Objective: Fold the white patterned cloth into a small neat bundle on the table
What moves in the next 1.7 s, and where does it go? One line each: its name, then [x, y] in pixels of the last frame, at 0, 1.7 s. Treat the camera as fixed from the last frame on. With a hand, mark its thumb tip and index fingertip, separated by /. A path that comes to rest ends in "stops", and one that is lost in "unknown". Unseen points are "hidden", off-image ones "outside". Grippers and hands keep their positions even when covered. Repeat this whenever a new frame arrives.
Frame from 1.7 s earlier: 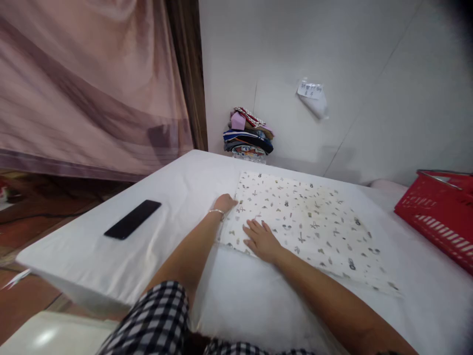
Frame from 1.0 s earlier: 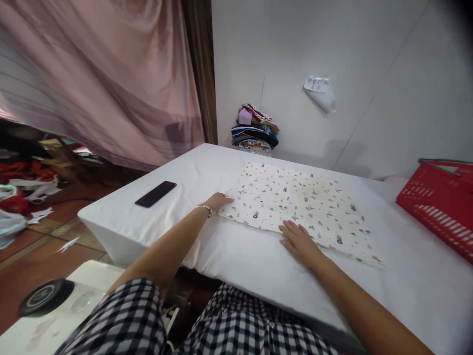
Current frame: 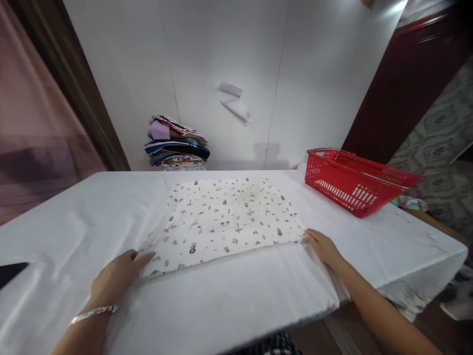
left hand: [151, 250]/[140, 264] [145, 238]/[143, 255]
right hand: [308, 234]/[303, 233] [282, 233]/[282, 223]

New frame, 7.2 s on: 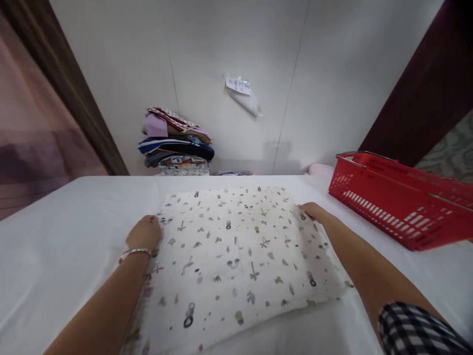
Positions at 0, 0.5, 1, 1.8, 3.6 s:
right hand: [297, 207]/[301, 211] [294, 203]/[293, 200] unknown

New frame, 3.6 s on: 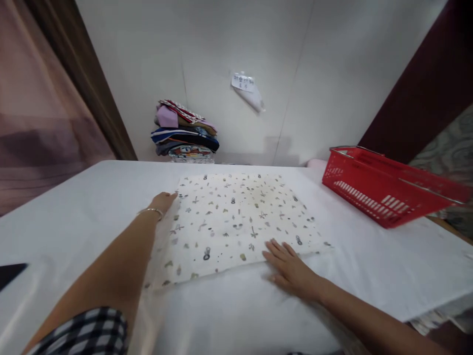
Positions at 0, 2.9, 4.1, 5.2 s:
left hand: [178, 194]/[173, 195] [171, 257]/[167, 250] [227, 268]/[228, 263] [235, 270]/[239, 265]

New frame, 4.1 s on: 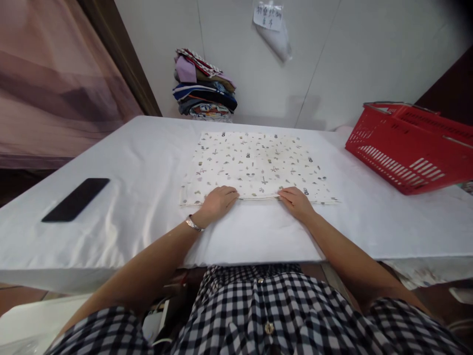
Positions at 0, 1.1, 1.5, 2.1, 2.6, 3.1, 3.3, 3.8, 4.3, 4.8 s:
left hand: [237, 199]/[239, 197] [243, 201]/[247, 200] [249, 199]/[253, 198] [248, 197]/[250, 195] [246, 201]/[248, 201] [251, 199]/[252, 199] [249, 197]/[252, 197] [254, 204]/[256, 199] [252, 200]/[253, 203] [248, 201]/[251, 203]
right hand: [281, 197]/[275, 195] [280, 200]/[275, 199] [278, 198]/[274, 199] [280, 200]/[276, 202] [274, 202]/[273, 204] [274, 201]/[273, 206] [275, 202]/[273, 205] [276, 200]/[274, 203] [275, 202]/[273, 205] [272, 205]/[266, 198]

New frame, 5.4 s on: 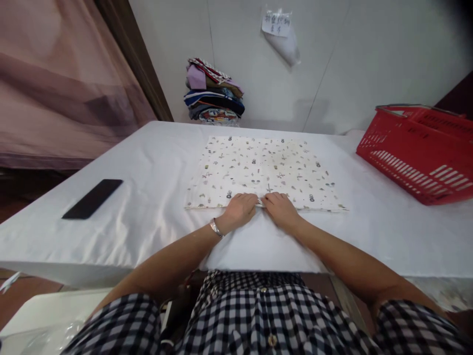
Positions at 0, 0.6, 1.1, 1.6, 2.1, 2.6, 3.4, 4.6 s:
left hand: [253, 206]/[257, 204] [242, 205]/[244, 206] [234, 207]/[236, 211] [233, 208]/[237, 206] [219, 205]/[222, 207] [218, 209]/[220, 211] [216, 209]/[221, 207] [192, 191]/[187, 187]
right hand: [267, 206]/[262, 203] [263, 207]/[262, 206] [264, 207]/[261, 205] [247, 206]/[245, 207] [248, 206]/[244, 205] [240, 207]/[234, 203] [234, 208]/[230, 205] [341, 201]/[342, 208]

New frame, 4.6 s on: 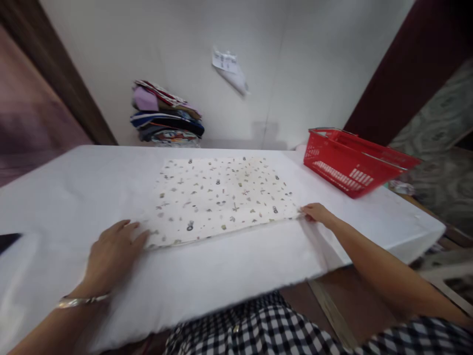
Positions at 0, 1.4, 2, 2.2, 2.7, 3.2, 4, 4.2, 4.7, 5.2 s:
left hand: [142, 231]/[136, 227] [143, 229]/[133, 227] [169, 213]/[164, 205] [194, 211]/[189, 200] [193, 189]/[188, 182] [189, 176]/[184, 173] [196, 166]/[190, 162] stops
right hand: [300, 209]/[302, 214] [294, 212]/[296, 207] [270, 204]/[266, 199] [240, 205]/[237, 197] [227, 194]/[226, 187] [219, 178]/[221, 173] [208, 166]/[211, 163] [223, 165]/[226, 163] [243, 162]/[247, 159] [257, 168]/[261, 165]

